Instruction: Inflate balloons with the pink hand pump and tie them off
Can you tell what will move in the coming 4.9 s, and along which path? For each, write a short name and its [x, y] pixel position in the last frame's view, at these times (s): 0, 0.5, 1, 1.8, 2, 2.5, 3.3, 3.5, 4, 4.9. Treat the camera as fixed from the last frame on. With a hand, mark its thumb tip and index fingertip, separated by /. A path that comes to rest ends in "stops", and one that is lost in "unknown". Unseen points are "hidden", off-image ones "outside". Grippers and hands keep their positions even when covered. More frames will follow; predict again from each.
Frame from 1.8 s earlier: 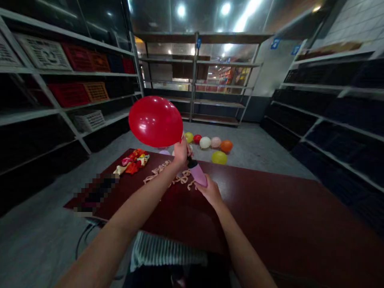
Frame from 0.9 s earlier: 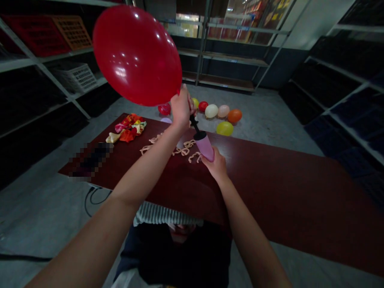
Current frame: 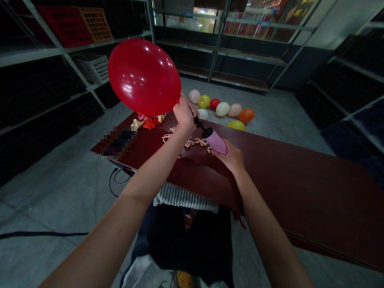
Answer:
red balloon: [145, 78] [85, 4] [181, 59] [119, 67] [82, 43] [140, 1] [155, 82] [122, 78] outside [162, 77]
left hand: [182, 93]/[187, 106] [156, 61]/[161, 80] [209, 91]/[213, 107] [171, 83]/[175, 101] [147, 65]/[154, 88] [197, 70]/[203, 92] [189, 92]/[194, 112] [172, 89]/[177, 107] [169, 60]/[170, 81] [204, 103]/[203, 111]

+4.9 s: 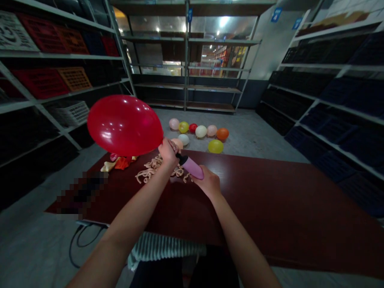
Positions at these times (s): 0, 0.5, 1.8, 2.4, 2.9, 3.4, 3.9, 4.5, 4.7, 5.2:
red balloon: [125, 126] [73, 132] [122, 136] [104, 129] [184, 123] [200, 133] [202, 135] [196, 136] [201, 133] [202, 132]
pink hand pump: [191, 167] [186, 173] [195, 172] [195, 190] [194, 183] stops
left hand: [170, 139]/[169, 146] [133, 136]/[131, 145] [171, 145]/[179, 159] [142, 145]/[143, 162] [181, 164]/[183, 166] [184, 165]/[185, 168] [191, 164]/[188, 167] [191, 159]/[185, 171] [188, 161]/[183, 170] [188, 163]/[185, 162]
right hand: [192, 176]/[197, 168] [188, 180]/[192, 171] [191, 175]/[196, 160] [190, 192]/[185, 181] [187, 169]/[174, 157] [192, 164]/[187, 159] [195, 162]/[192, 164] [192, 163]/[190, 164] [196, 161]/[190, 161] [195, 162]/[192, 163]

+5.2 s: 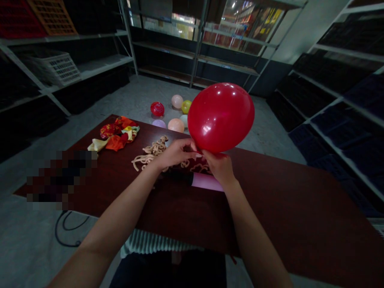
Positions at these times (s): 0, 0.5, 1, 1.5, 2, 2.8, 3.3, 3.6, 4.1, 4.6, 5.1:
red balloon: [221, 118] [229, 118] [228, 120] [205, 122] [204, 125] [212, 127] [213, 121] [216, 122] [219, 126] [190, 121] [200, 124]
short beige string: hidden [188, 154] [194, 143] [200, 154] [209, 152] [212, 151] [197, 146] [201, 149] [207, 153] [213, 158] [207, 156]
left hand: [200, 155]/[196, 154] [185, 163]/[183, 159] [195, 141]/[196, 142] [203, 150]/[199, 148] [205, 153]/[209, 149] [203, 153]/[206, 151] [197, 139]/[196, 141] [205, 148]/[204, 147] [206, 152]/[209, 151] [209, 161]/[212, 160] [204, 155]/[203, 154]
right hand: [205, 153]/[201, 153] [207, 152]/[203, 151] [207, 151]/[203, 151] [197, 155]/[190, 159] [201, 150]/[198, 154] [210, 146]/[198, 136] [195, 152]/[189, 153] [190, 161]/[191, 159] [194, 157]/[192, 160] [216, 145]/[219, 153] [207, 150]/[211, 160]

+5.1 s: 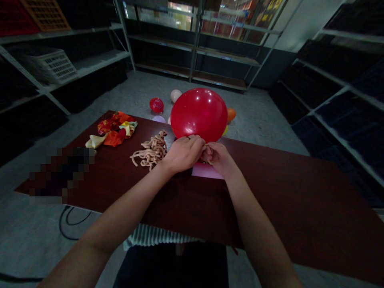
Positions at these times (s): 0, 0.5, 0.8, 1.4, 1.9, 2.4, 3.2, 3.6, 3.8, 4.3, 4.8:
red balloon: [199, 115] [204, 115] [201, 113] [208, 105] [203, 108] [204, 112] [197, 106] [192, 111] [198, 111] [206, 114] [208, 115]
short beige string: [207, 149] [207, 146] [204, 146] [206, 152] [204, 148] [195, 140] [208, 137] [207, 138] [204, 140] [206, 141] [206, 142]
left hand: [204, 147]/[203, 147] [201, 144]/[200, 144] [200, 140]/[198, 140] [207, 147]/[204, 148] [204, 143]/[206, 143] [197, 131]/[191, 141] [199, 145]/[206, 138] [201, 143]/[204, 138] [200, 141]/[201, 138] [199, 139]/[199, 140] [201, 148]/[201, 146]
right hand: [207, 143]/[211, 153] [211, 138]/[209, 154] [205, 142]/[200, 143] [205, 144]/[201, 141] [198, 148]/[200, 150] [199, 146]/[196, 147] [202, 139]/[201, 140] [205, 140]/[203, 140] [206, 141]/[203, 141] [204, 144]/[201, 141] [205, 146]/[198, 144]

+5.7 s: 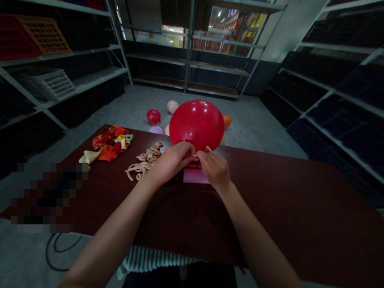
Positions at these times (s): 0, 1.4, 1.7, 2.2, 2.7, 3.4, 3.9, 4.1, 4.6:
red balloon: [197, 126] [187, 125] [191, 125] [201, 128] [201, 127] [194, 127] [186, 127] [193, 131] [207, 133]
short beige string: [200, 152] [194, 153] [194, 152] [195, 152] [199, 153] [195, 153] [190, 155] [189, 152] [185, 150]
left hand: [194, 157]/[194, 156] [193, 154]/[191, 154] [195, 155]/[195, 150] [195, 151]/[192, 150] [195, 157]/[192, 157] [194, 156]/[191, 149] [190, 155]/[194, 152] [190, 148]/[187, 150] [185, 136]/[181, 146]
right hand: [199, 157]/[192, 155] [195, 155]/[192, 154] [193, 155]/[192, 152] [200, 154]/[194, 151] [200, 156]/[194, 153] [195, 154]/[193, 153] [190, 157]/[189, 159] [189, 157]/[188, 160] [190, 158]/[191, 165]

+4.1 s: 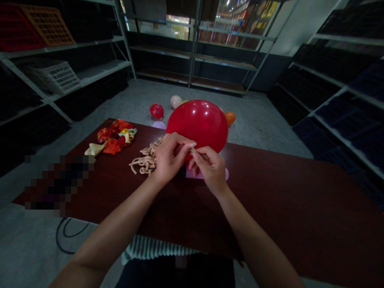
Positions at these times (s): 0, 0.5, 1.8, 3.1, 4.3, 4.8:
red balloon: [197, 126] [211, 129] [210, 124] [199, 99] [192, 111] [192, 111]
short beige string: [193, 147] [189, 146] [182, 141] [195, 138] hidden hidden
left hand: [194, 144]/[191, 145] [189, 131]/[184, 141] [178, 126]/[181, 137] [193, 131]/[200, 137] [130, 145]/[123, 130] [123, 166]/[124, 155]
right hand: [193, 153]/[192, 156] [194, 154]/[195, 161] [192, 152]/[190, 156] [200, 152]/[194, 145] [193, 171]/[192, 160] [184, 182]/[185, 166]

